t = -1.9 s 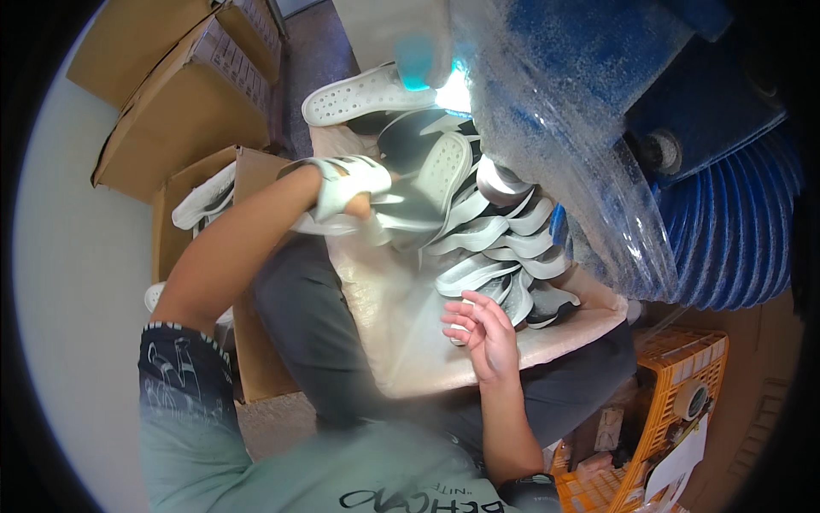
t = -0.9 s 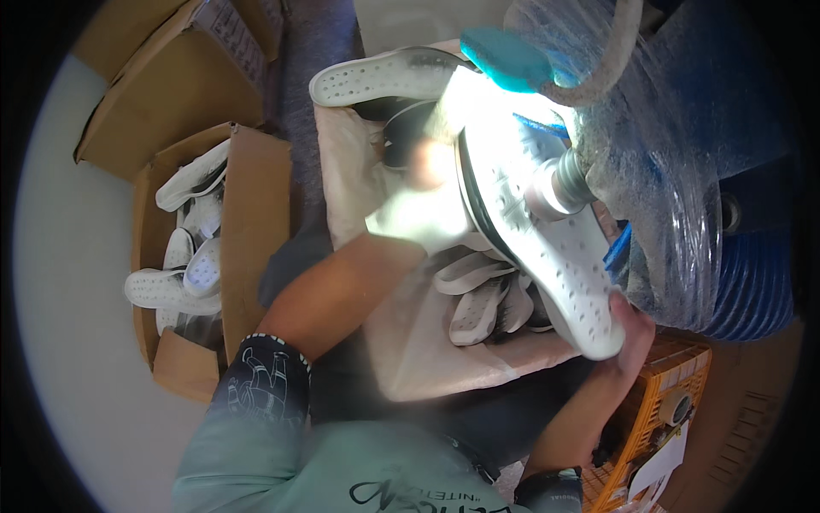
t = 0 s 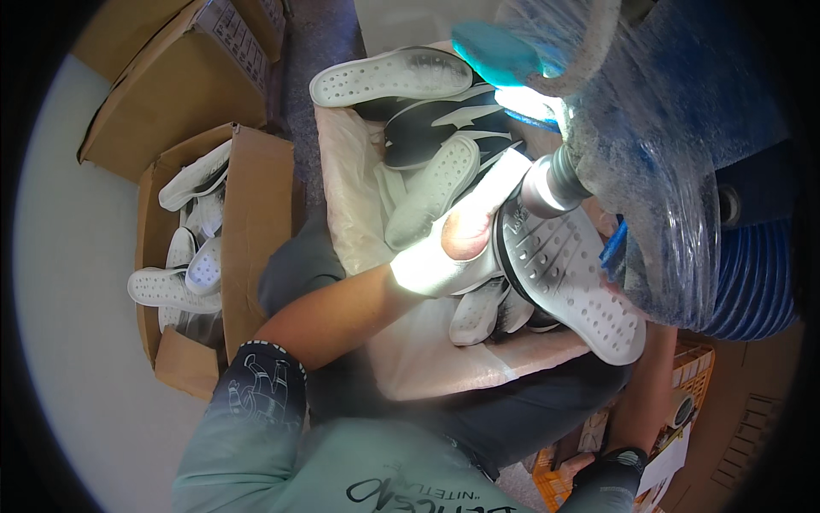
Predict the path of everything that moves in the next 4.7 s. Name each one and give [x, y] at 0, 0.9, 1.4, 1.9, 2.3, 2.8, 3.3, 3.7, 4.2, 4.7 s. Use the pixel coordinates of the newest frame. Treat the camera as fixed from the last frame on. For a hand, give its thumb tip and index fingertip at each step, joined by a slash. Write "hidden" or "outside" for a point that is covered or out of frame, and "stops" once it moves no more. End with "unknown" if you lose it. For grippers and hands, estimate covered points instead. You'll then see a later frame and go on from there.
white shoe sole with black tread: [564, 272] [574, 289] [558, 290] [525, 290] [520, 244] [548, 211] [543, 280] [523, 251] [513, 161] [482, 145]
left hand: [509, 155]/[567, 166] [520, 198]/[556, 193] [527, 184]/[562, 183] [496, 196]/[528, 176] [493, 198]/[516, 180] [516, 162]/[540, 144] [527, 221]/[549, 204] [528, 205]/[546, 184] [486, 116]/[502, 99] [474, 103]/[485, 100]
right hand: [617, 270]/[628, 231] [621, 310]/[629, 275] [598, 309]/[593, 284] [572, 252]/[580, 230] [587, 185]/[589, 171] [614, 214]/[614, 200] [540, 401]/[572, 362] [536, 371]/[566, 313] [572, 263]/[576, 219] [539, 231]/[549, 193]

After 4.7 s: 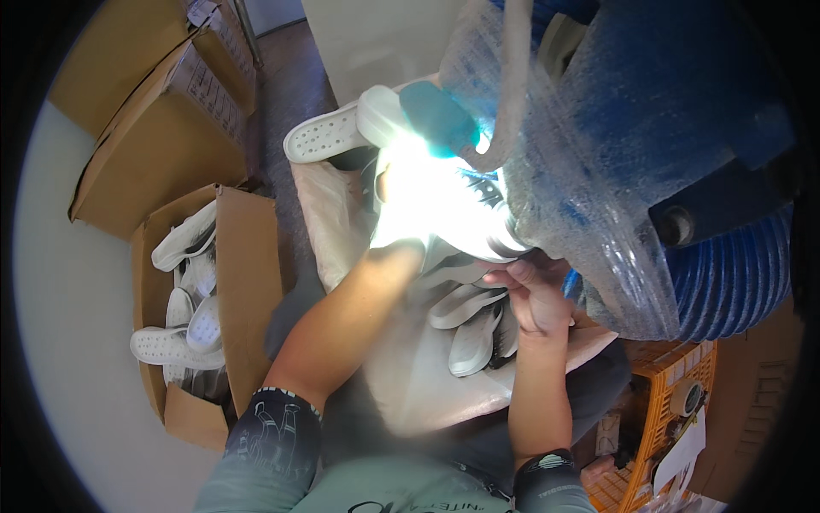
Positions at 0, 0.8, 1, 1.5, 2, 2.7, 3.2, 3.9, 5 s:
white shoe sole with black tread: [448, 186] [530, 322] [502, 272] [175, 266] [205, 328] stops
white shoe sole with black tread: [408, 234] [408, 234] [408, 234] [408, 234] [492, 259] [530, 279] [521, 298] [545, 316] [544, 314]
left hand: [435, 148]/[445, 142] [440, 235]/[478, 227] [412, 188]/[448, 184] [292, 168]/[319, 153] [432, 221]/[424, 205] [425, 190]/[476, 186] [444, 200]/[491, 210] [480, 218]/[524, 206] [473, 223]/[530, 192]
right hand: [509, 263]/[517, 223] [567, 451]/[584, 389] [553, 391]/[554, 326] [459, 213]/[477, 196] [545, 259]/[558, 237] [608, 339]/[614, 319] [564, 301]/[571, 254] [581, 319]/[592, 277] [588, 331]/[588, 301]

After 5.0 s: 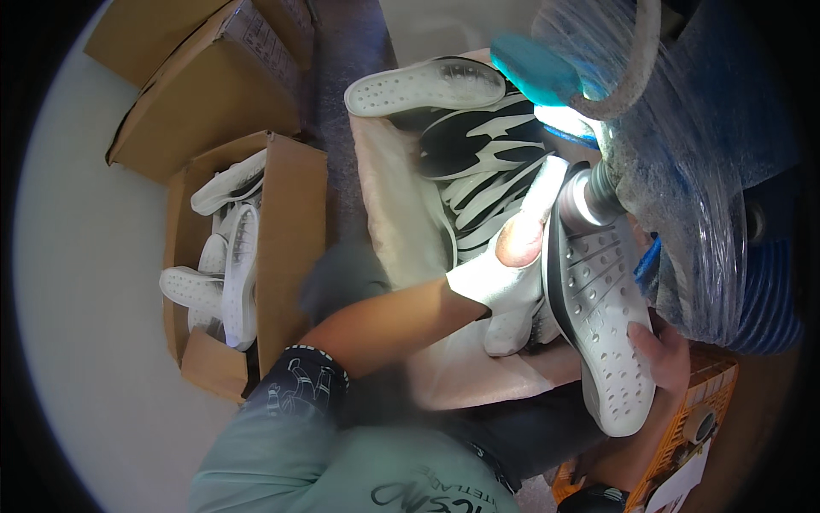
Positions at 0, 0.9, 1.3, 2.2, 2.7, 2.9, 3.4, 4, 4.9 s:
white shoe sole with black tread: [600, 301] [561, 277] [566, 217] [577, 290] [565, 238] [566, 203] [523, 142] [513, 190] [465, 160]
left hand: [556, 187]/[610, 169] [529, 164]/[563, 162] [549, 150]/[568, 112] unknown
right hand: [635, 330]/[637, 298] [605, 216]/[618, 192] [615, 161]/[622, 146] [570, 414]/[609, 371] [589, 355]/[613, 298] [607, 311]/[613, 264] [586, 241]/[586, 203] [551, 306]/[573, 251] [544, 243]/[543, 222]

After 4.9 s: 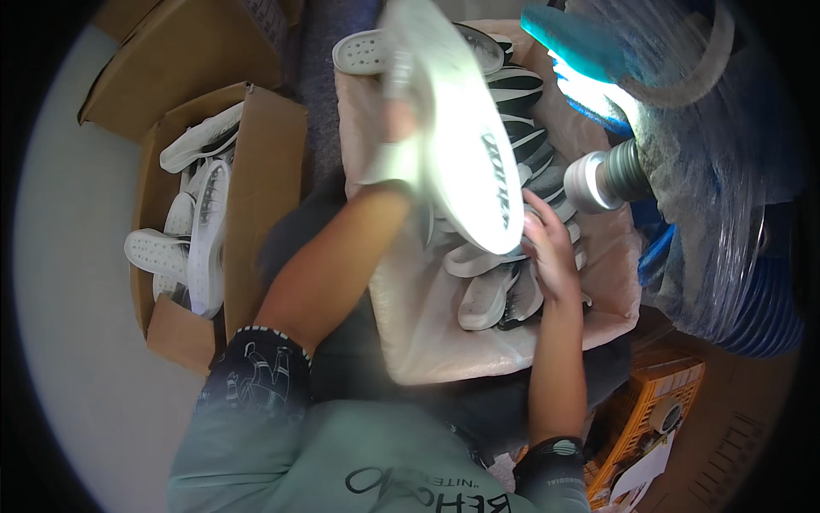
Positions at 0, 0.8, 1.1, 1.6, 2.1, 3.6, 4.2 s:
white shoe sole with black tread: [459, 128] [177, 176] stops
white shoe sole with black tread: hidden [535, 265] [524, 269] [586, 252] [533, 248] [578, 278] [559, 287]
left hand: [411, 64]/[438, 63] [499, 174]/[494, 148] [492, 147]/[499, 150] [533, 142]/[564, 147] [487, 110]/[531, 108] [560, 182]/[572, 150] [538, 184]/[560, 159]
right hand: [530, 222]/[529, 200] [599, 327]/[623, 293] [602, 334]/[621, 308] [618, 346]/[637, 318] [573, 297]/[577, 264] [608, 309]/[607, 276] [590, 259]/[595, 242]

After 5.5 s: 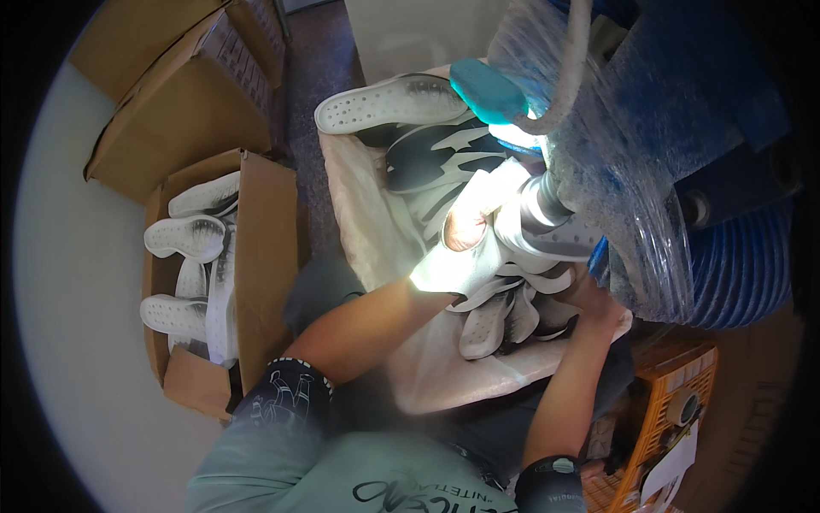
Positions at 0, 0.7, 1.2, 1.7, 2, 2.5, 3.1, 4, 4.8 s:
white shoe sole with black tread: [545, 231] [530, 275] [515, 178] [481, 163] [477, 186] [544, 298] [270, 170] [196, 344] hidden
left hand: [504, 191]/[527, 171] [501, 207]/[531, 192] [482, 135]/[488, 131] [441, 111]/[456, 110] [433, 147]/[452, 145] [489, 217]/[528, 205] [267, 155]/[279, 147] [192, 358]/[180, 351] [248, 338]/[246, 326]
right hand: [627, 248]/[624, 234] [549, 381]/[571, 332] [569, 276]/[573, 236] [538, 243]/[537, 215] [526, 285]/[536, 240] [589, 421]/[601, 370] [500, 298]/[488, 274] [520, 312]/[516, 297] [492, 336]/[494, 309]

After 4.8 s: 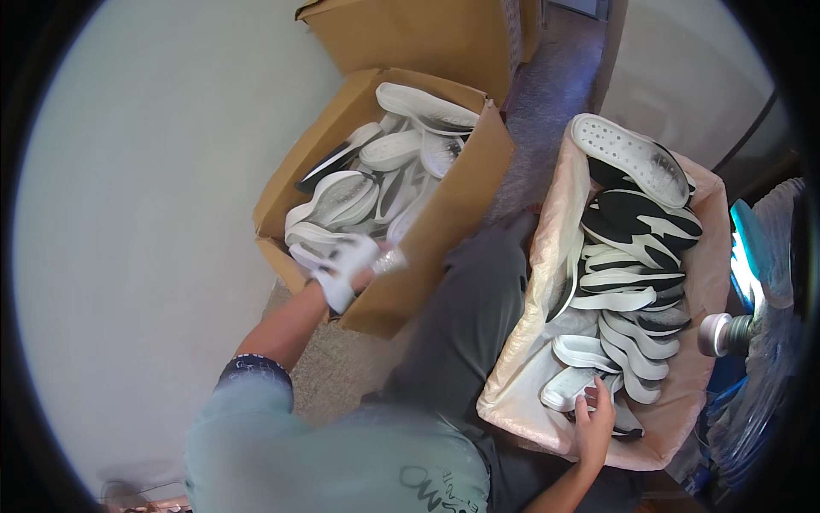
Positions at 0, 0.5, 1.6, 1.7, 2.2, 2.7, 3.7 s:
white shoe sole with black tread: [584, 353] [584, 353] [639, 343] [654, 349] [654, 336] [667, 393] [654, 403]
left hand: [380, 252]/[383, 240] [409, 207]/[409, 216] [676, 240]/[691, 252] [687, 245]/[705, 256] [688, 217]/[699, 240] [707, 285]/[724, 316] [698, 325]/[718, 303]
right hand: [581, 400]/[597, 379] [583, 393]/[597, 372] [631, 426]/[649, 413] [647, 432]/[661, 419] [663, 417]/[673, 398] [692, 406]/[721, 369] [663, 426]/[685, 405]

